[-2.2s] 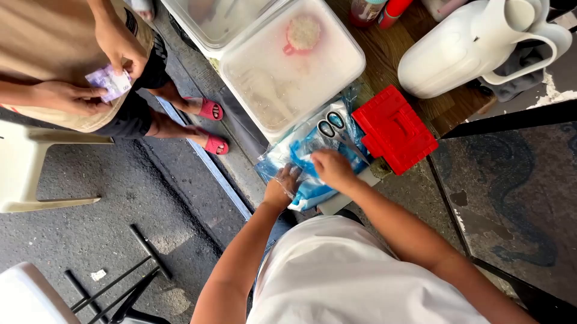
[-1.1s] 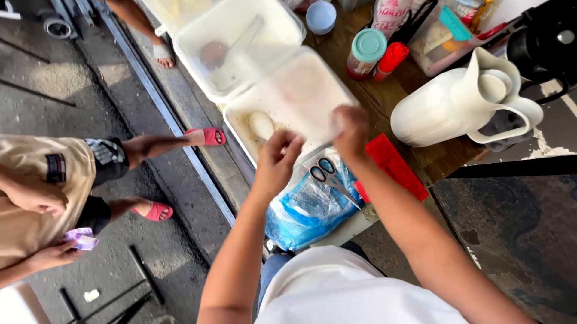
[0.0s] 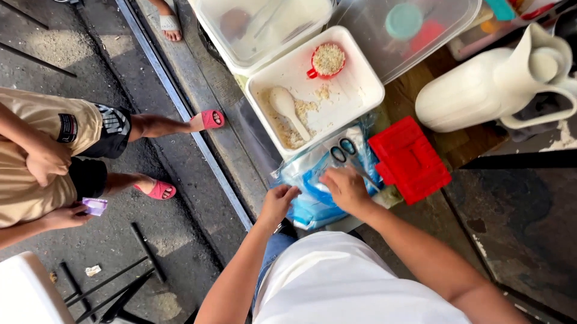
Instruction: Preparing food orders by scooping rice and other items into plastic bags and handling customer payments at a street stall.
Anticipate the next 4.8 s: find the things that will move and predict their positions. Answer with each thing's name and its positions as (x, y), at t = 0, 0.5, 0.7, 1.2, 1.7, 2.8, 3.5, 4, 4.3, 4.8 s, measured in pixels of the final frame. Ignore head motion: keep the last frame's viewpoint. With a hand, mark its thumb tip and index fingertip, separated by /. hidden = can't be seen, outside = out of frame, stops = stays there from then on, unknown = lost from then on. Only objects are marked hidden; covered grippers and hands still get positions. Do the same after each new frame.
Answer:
small clear plastic bag: hidden hidden hidden hidden hidden (318, 173) (295, 190) (287, 184) (278, 193) (289, 203)
left hand: (300, 187)/(300, 194) (286, 198)/(282, 202) (290, 202)/(289, 200) (291, 207)/(292, 207) (334, 204)/(335, 202) (308, 142)/(312, 146) (300, 147)/(294, 157) (288, 190)/(283, 184) (289, 201)/(289, 206) (255, 197)/(257, 198)
right hand: (319, 177)/(328, 186) (330, 193)/(324, 186) (322, 196)/(319, 198) (328, 199)/(323, 186) (333, 184)/(335, 185) (337, 184)/(339, 182) (305, 167)/(303, 168) (298, 173)/(295, 177) (284, 194)/(292, 200) (319, 171)/(334, 174)

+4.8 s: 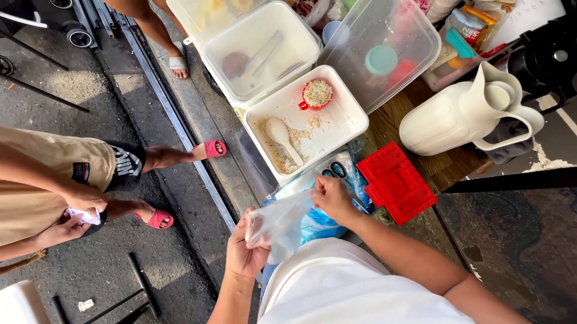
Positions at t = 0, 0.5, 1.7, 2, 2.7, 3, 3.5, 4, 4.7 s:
red measuring cup: (316, 94) (316, 94) (316, 94) (319, 96) (311, 112) (315, 105) (329, 97) (328, 85) (313, 101)
small clear plastic bag: (281, 223) (255, 181) (246, 104) (243, 113) (287, 123) (301, 121) (325, 137) (306, 135) (343, 167)
left hand: (250, 218)/(251, 218) (225, 201)/(231, 186) (249, 122)/(241, 110) (239, 133)/(234, 116) (294, 128)/(282, 94) (300, 124)/(290, 93) (313, 123)/(313, 86) (295, 147)/(291, 111) (336, 181)/(336, 155)
right hand: (311, 193)/(324, 196) (294, 136)/(287, 133) (301, 93)/(302, 91) (310, 112)/(308, 114) (316, 125)/(322, 126) (327, 120)/(329, 122) (328, 121)/(335, 119) (342, 89)/(348, 87) (330, 105)/(331, 106)

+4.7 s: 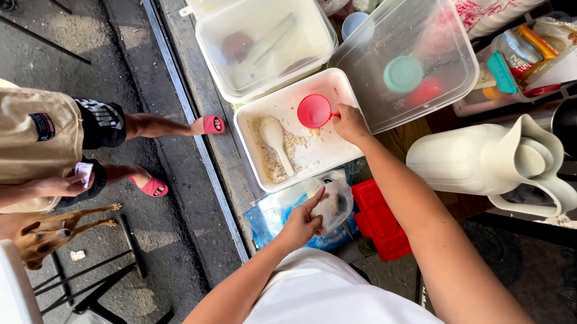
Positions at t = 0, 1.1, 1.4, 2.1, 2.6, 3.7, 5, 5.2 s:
white rice tub: (299, 131) (299, 131) (299, 131) (299, 131) (299, 131) (303, 134) (397, 87) (392, 97)
red measuring cup: (314, 111) (282, 113) (260, 95) (266, 103) (262, 61) (214, 169) (282, 146) (291, 151)
white rice paddle: (274, 139) (276, 141) (277, 141) (272, 158) (287, 145) (337, 126) (450, 103) (443, 113)
left hand: (317, 218)/(324, 187) (271, 133)/(274, 137) (252, 119)/(253, 126) (260, 131)/(257, 129) (252, 87)/(253, 92) (210, 193)/(216, 190) (271, 156)/(275, 160) (279, 149)/(279, 147)
right hand: (333, 118)/(334, 119) (278, 134)/(274, 137) (284, 162)/(288, 153) (289, 176)/(285, 159) (298, 171)/(298, 154) (345, 143)/(345, 147) (452, 135)/(454, 140) (445, 145)/(447, 150)

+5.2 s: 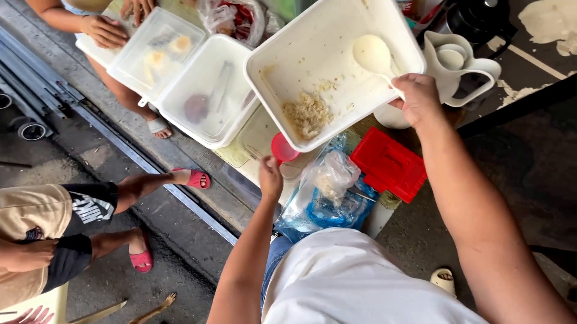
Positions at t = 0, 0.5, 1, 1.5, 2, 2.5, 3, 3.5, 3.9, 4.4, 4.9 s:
white rice tub: (334, 67) (301, 88) (315, 72) (321, 72) (333, 71) (347, 72) (385, 79) (365, 99) (338, 106) (315, 116) (312, 120)
white rice paddle: (375, 58) (351, 70) (304, 89) (322, 96) (341, 108) (340, 112) (377, 83) (359, 107) (362, 121) (367, 150) (359, 148)
small clear plastic bag: (334, 176) (334, 176) (334, 176) (334, 176) (334, 176) (334, 176) (334, 176) (327, 179) (327, 182) (325, 185) (322, 188)
left hand: (274, 157)/(272, 158) (273, 150)/(270, 144) (284, 141)/(281, 139) (289, 147)/(284, 142) (300, 145)/(296, 141) (302, 145)/(299, 138) (336, 141)/(319, 125) (307, 165)/(310, 162) (301, 150)/(301, 153) (292, 167)/(291, 169) (292, 169)/(292, 172)
right hand: (391, 78)/(395, 81) (378, 96)/(377, 94) (338, 120)/(325, 104) (359, 113)/(344, 103) (367, 134)/(352, 118) (374, 138)/(363, 123) (390, 118)/(390, 115) (369, 139)/(369, 135) (370, 146)/(373, 132) (344, 167)/(349, 178) (338, 166)/(343, 167)

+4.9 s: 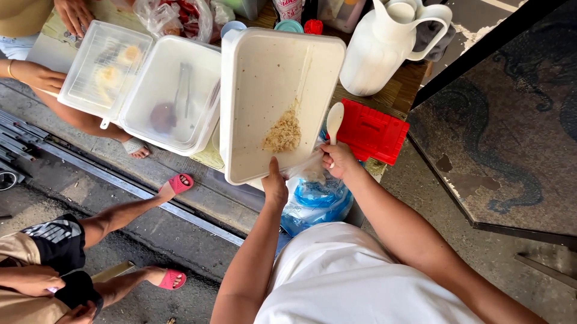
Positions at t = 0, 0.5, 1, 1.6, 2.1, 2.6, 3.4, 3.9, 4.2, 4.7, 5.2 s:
white rice tub: (281, 103) (312, 92) (330, 127) (311, 111) (300, 99) (300, 93) (298, 93) (291, 95) (291, 94) (266, 91) (271, 67)
white rice paddle: (334, 121) (350, 121) (344, 124) (337, 128) (381, 118) (319, 97) (295, 120) (306, 120) (298, 145) (336, 95) (339, 29)
small clear plastic bag: (307, 168) (314, 158) (312, 154) (309, 150) (312, 150) (310, 150) (307, 153) (305, 153) (303, 158) stops
left hand: (273, 157)/(274, 160) (276, 150)/(287, 156) (279, 145)/(286, 146) (279, 147)/(278, 144) (269, 138)/(272, 141) (268, 137)/(273, 140) (268, 137)/(275, 143) (261, 138)/(269, 142) (259, 139)/(267, 142) (264, 143)/(271, 147) (289, 158)/(283, 148)
right hand: (318, 144)/(323, 144) (331, 131)/(335, 127) (329, 134)/(333, 128) (325, 132)/(328, 128) (379, 141)/(370, 140) (330, 125)/(333, 105) (326, 139)/(312, 122) (330, 148)/(318, 128) (321, 167)/(311, 149) (322, 117)/(327, 111) (317, 82)/(324, 83)

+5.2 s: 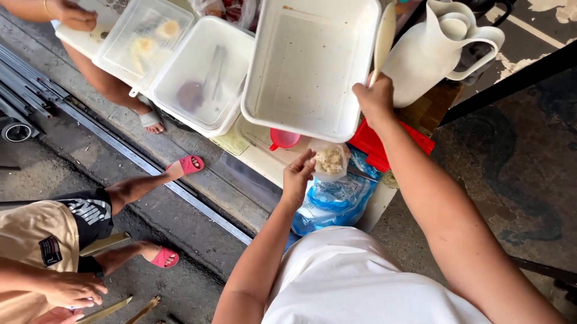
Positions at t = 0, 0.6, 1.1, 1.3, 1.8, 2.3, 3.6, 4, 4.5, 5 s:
white rice tub: (311, 65) (298, 96) (295, 99) (293, 99) (296, 101) (296, 101) (296, 101) (286, 114) (305, 111) (305, 108)
red measuring cup: (285, 137) (285, 137) (285, 137) (285, 137) (284, 146) (277, 108) (313, 78) stops
white rice paddle: (384, 38) (363, 75) (328, 92) (303, 102) (306, 89) stops
small clear plastic bag: (328, 160) (327, 167) (326, 164) (325, 164) (331, 153) (325, 168) (364, 160) (356, 173) (329, 204) (218, 238)
left hand: (314, 158)/(309, 148) (318, 183)/(320, 166) (307, 168)/(309, 153) (305, 166)/(310, 155) (303, 160)/(308, 145) (319, 178)/(323, 163) (354, 171)/(356, 147) (346, 183)/(348, 163) (309, 210)/(312, 184) (208, 261)/(189, 237)
right hand: (356, 87)/(364, 89) (334, 111)/(338, 111) (336, 110)/(340, 110) (331, 107)/(338, 99) (272, 165)/(274, 169) (292, 105)/(288, 101) (358, 111)/(359, 110) (323, 121)/(322, 122) (334, 126)/(334, 129) (336, 125)/(334, 118)

